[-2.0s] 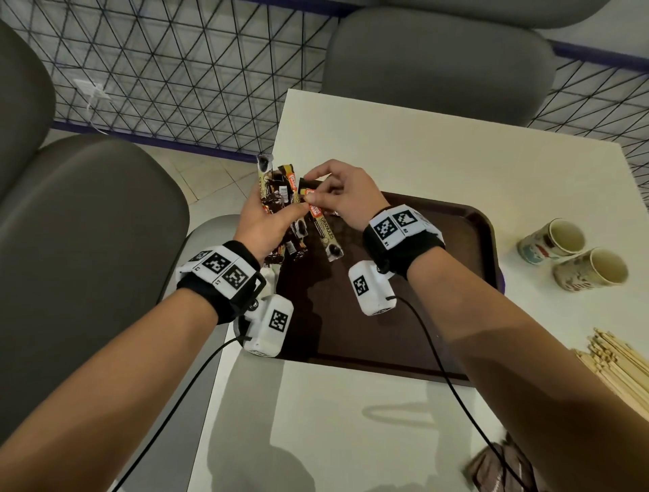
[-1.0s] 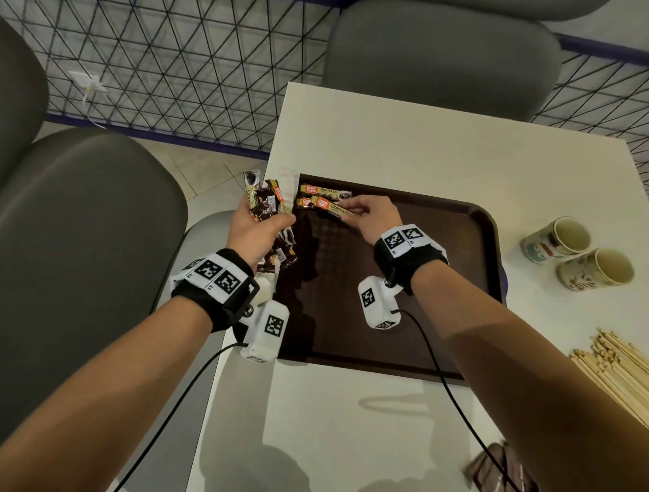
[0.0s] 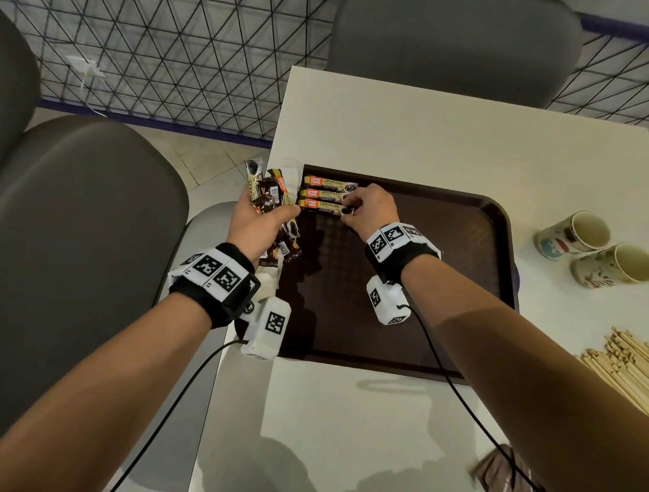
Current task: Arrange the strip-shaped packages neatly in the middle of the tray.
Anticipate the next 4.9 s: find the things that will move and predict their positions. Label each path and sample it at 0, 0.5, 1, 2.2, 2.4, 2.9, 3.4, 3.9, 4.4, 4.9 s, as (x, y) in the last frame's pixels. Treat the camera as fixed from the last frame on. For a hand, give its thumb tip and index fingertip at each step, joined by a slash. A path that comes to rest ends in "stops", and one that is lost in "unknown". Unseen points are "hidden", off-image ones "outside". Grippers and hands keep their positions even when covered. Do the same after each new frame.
bunch of coffee stick sachets: (273, 206) (281, 208) (288, 216) (273, 213) (274, 213) (272, 213) (271, 213) (272, 212) (276, 220) (282, 229)
gold and red coffee stick sachet: hidden hidden (315, 206) (333, 224) (329, 226) (321, 228) (323, 218) (325, 218) (322, 220) (319, 224)
left hand: (298, 205)/(277, 183) (307, 200)/(289, 183) (314, 212)/(302, 188) (298, 210)/(277, 189) (301, 212)/(278, 188) (297, 212)/(274, 188) (297, 211)/(275, 188) (298, 212)/(276, 190) (302, 216)/(289, 195) (307, 228)/(299, 209)
right hand: (343, 214)/(344, 206) (316, 191)/(320, 192) (303, 183)/(304, 182) (344, 223)/(344, 212) (336, 232)/(340, 222) (331, 231)/(342, 217) (329, 226)/(342, 216) (329, 225)/(343, 214) (295, 242)/(305, 230) (305, 243)/(307, 220)

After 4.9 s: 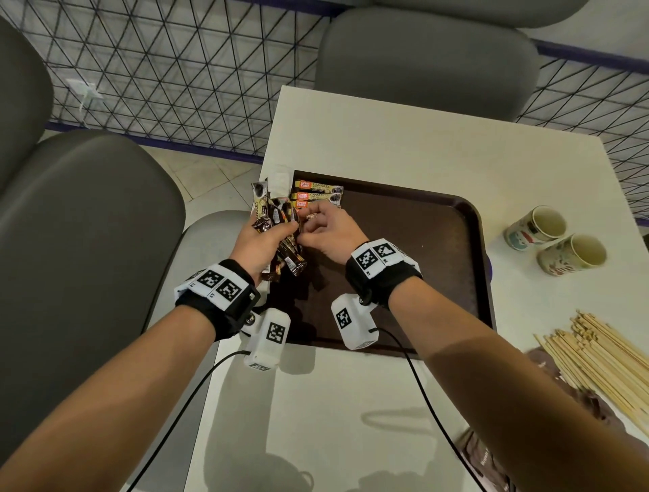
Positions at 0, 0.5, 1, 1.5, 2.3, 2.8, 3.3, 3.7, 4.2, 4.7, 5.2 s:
bunch of coffee stick sachets: (276, 225) (264, 224) (262, 225) (258, 218) (252, 219) (249, 219) (252, 219) (257, 220) (263, 226) stops
gold and red coffee stick sachet: hidden (314, 212) (312, 228) (311, 218) (315, 231) (314, 227) (314, 226) (300, 224) (305, 226) (310, 229) (310, 229)
gold and red coffee stick sachet: hidden hidden hidden hidden hidden hidden hidden hidden hidden (327, 209) (311, 231)
left hand: (299, 223)/(291, 207) (288, 221)/(280, 210) (290, 225)/(278, 212) (282, 215)/(265, 198) (275, 217)/(259, 203) (273, 219)/(257, 206) (277, 219)/(261, 206) (282, 220)/(268, 207) (299, 212)/(281, 205) (281, 213)/(283, 213) (290, 226)/(278, 224)
right hand: (297, 238)/(299, 217) (309, 214)/(319, 215) (305, 238)/(308, 229) (320, 214)/(321, 204) (325, 241)/(334, 227) (326, 235)/(335, 225) (326, 234)/(335, 224) (300, 223)/(309, 230) (290, 249)/(295, 243) (332, 217)/(322, 192) (324, 237)/(316, 223)

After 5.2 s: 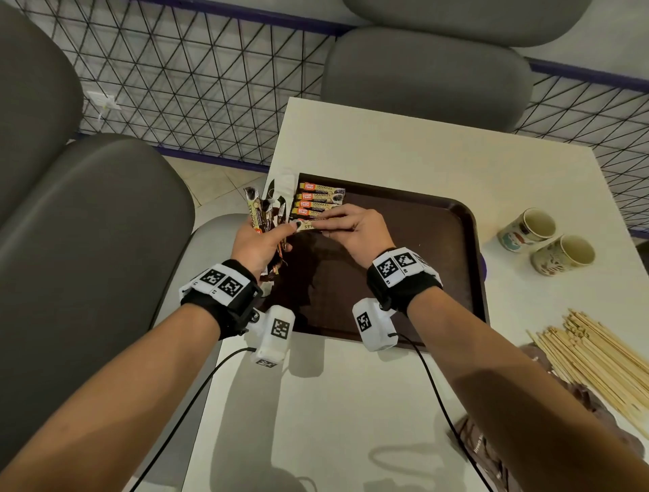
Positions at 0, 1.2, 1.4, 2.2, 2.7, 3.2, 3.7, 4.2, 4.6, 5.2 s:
bunch of coffee stick sachets: (268, 223) (268, 220) (263, 219) (268, 220) (268, 221) (277, 227) (277, 229) (260, 226) (258, 230) (278, 233)
gold and red coffee stick sachet: (312, 224) (313, 236) (318, 244) (314, 237) stops
gold and red coffee stick sachet: hidden hidden hidden hidden hidden hidden (301, 224) (310, 232) (305, 229) (304, 242)
left hand: (294, 220)/(283, 220) (291, 227)/(274, 211) (284, 225)/(269, 211) (290, 227)/(276, 210) (289, 227)/(277, 213) (300, 223)/(287, 213) (306, 240)/(295, 218) (286, 233)/(276, 221) (285, 224)/(280, 223) (303, 227)/(297, 229)
right hand: (324, 230)/(317, 218) (328, 239)/(328, 232) (335, 244)/(332, 239) (325, 246)/(334, 236) (325, 243)/(332, 235) (301, 207)/(306, 215) (311, 215)/(314, 212) (326, 228)/(326, 225) (331, 236)/(323, 228) (317, 236)/(303, 238)

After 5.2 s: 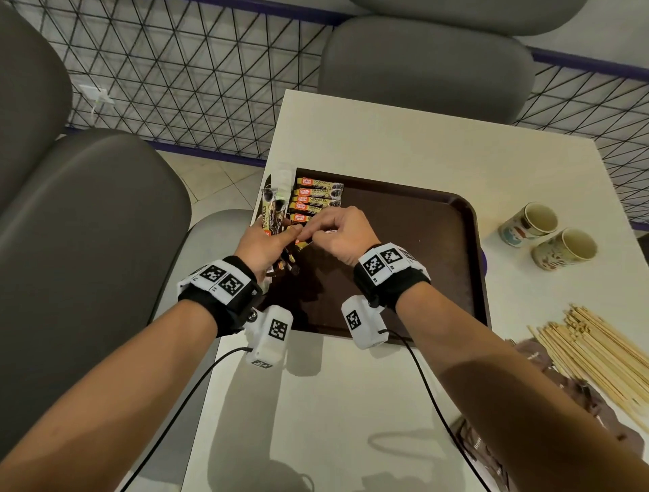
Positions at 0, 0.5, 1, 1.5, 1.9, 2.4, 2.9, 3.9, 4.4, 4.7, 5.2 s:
bunch of coffee stick sachets: (276, 229) (275, 228) (276, 230) (270, 231) (264, 232) (266, 233) (265, 232) (260, 229) (252, 225) (255, 226) (259, 229)
gold and red coffee stick sachet: (302, 238) (305, 234) (303, 242) (305, 241) (311, 224) (313, 224) (310, 231) (308, 245) stops
left hand: (301, 224)/(295, 225) (302, 233)/(300, 223) (305, 246)/(308, 229) (294, 242)/(298, 226) (287, 220)/(288, 223) (297, 226)/(295, 227) (296, 237)/(284, 229) (282, 231)/(272, 223) (276, 230)/(265, 221) (280, 231)/(268, 221) (282, 232)/(272, 224)
right hand: (315, 233)/(301, 235) (318, 226)/(304, 220) (305, 250)/(304, 237) (319, 240)/(313, 216) (329, 226)/(324, 217) (334, 219)/(325, 208) (325, 226)/(326, 212) (320, 252)/(327, 242) stops

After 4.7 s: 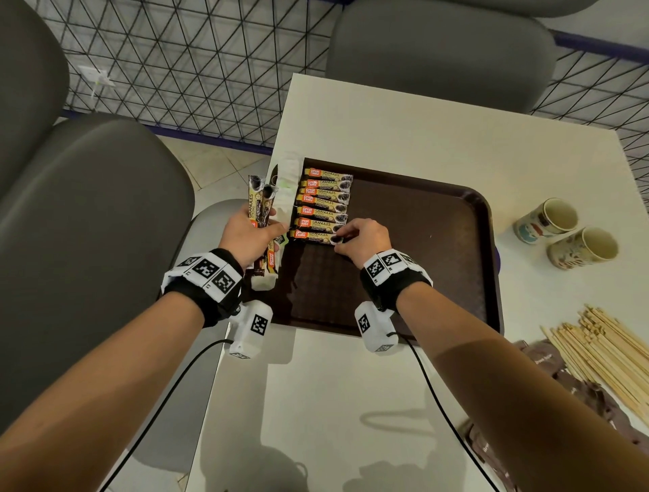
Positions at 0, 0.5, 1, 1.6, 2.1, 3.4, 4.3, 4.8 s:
bunch of coffee stick sachets: (262, 220) (266, 223) (265, 224) (265, 224) (283, 240) (260, 230) stops
gold and red coffee stick sachet: hidden hidden hidden hidden (296, 229) (320, 251) stops
left hand: (287, 225)/(275, 215) (290, 226)/(279, 218) (290, 226)/(279, 218) (290, 227)/(280, 220) (315, 235)/(309, 236) (278, 214)/(279, 221) stops
right hand: (336, 245)/(338, 236) (331, 246)/(337, 234) (330, 243)/(338, 234) (315, 227)/(324, 225) (299, 222)/(302, 214) (339, 251)/(337, 246) (336, 248)/(336, 242) (332, 239)/(336, 233)

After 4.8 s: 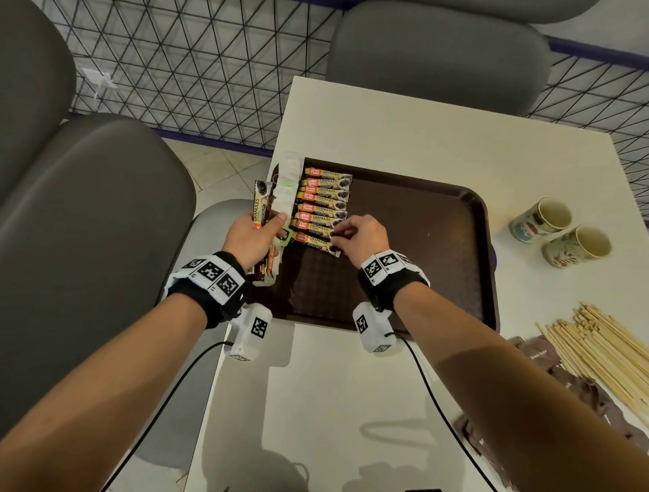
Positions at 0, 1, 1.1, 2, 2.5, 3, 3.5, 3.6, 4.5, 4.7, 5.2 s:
bunch of coffee stick sachets: (265, 225) (266, 224) (265, 224) (277, 259) (270, 242) (270, 243) (268, 243) (269, 243) (277, 280) (276, 283) (269, 278)
gold and red coffee stick sachet: hidden hidden hidden (299, 229) (313, 250) (318, 264) (315, 259) (314, 258) (322, 261) stops
gold and red coffee stick sachet: hidden hidden hidden hidden hidden hidden hidden hidden (296, 239) (298, 242) (319, 225)
left hand: (282, 210)/(284, 218) (283, 208)/(285, 216) (283, 208)/(285, 216) (318, 245)/(308, 239) (291, 221)/(290, 227) (288, 221)/(288, 227) (288, 220)/(288, 226) (288, 219)/(288, 225) (312, 250)/(312, 235) (314, 258)/(315, 235) (304, 238)/(299, 234)
right hand: (332, 237)/(335, 230) (316, 251)/(314, 228) (318, 251)/(314, 228) (308, 205)/(312, 207) (330, 228)/(328, 222) (339, 256)/(339, 255) (338, 258)/(339, 256) (338, 258)/(340, 256) (302, 219)/(307, 223) (308, 231)/(302, 228) (346, 217)/(343, 211)

